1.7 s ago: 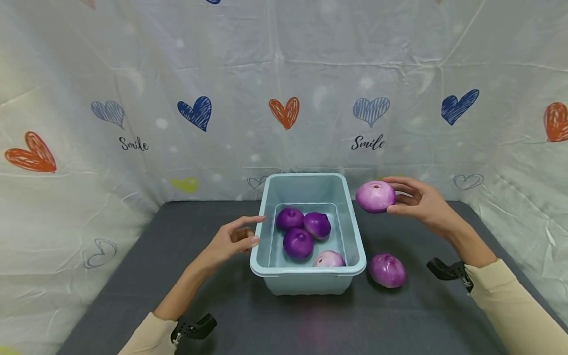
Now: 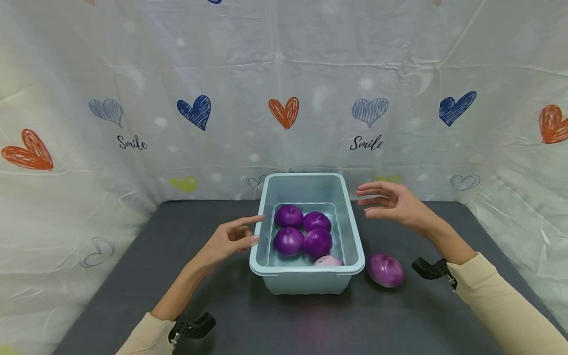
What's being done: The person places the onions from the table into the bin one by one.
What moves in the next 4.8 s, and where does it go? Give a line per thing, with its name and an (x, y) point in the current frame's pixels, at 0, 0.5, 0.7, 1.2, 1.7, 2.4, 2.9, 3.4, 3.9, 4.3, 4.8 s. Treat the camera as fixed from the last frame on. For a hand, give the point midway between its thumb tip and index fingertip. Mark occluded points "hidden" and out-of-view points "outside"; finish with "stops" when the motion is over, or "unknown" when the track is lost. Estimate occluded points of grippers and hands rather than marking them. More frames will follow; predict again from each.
purple onion: (385, 270) (385, 270) (385, 270) (385, 270) (385, 271) (392, 259) (396, 247) (401, 233) (397, 217) (388, 209) (378, 201)
right hand: (344, 201) (372, 218) (374, 229) (368, 253) (363, 263) (371, 252) (378, 241) (384, 226) (381, 211) (372, 203) (362, 196)

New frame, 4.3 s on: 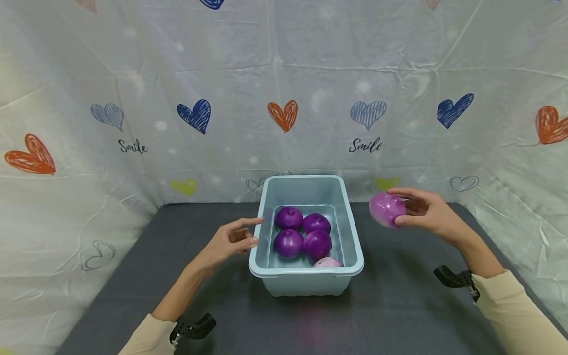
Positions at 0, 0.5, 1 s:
purple onion: (387, 210) (377, 202) (362, 197)
right hand: (371, 205) (361, 197) (347, 193)

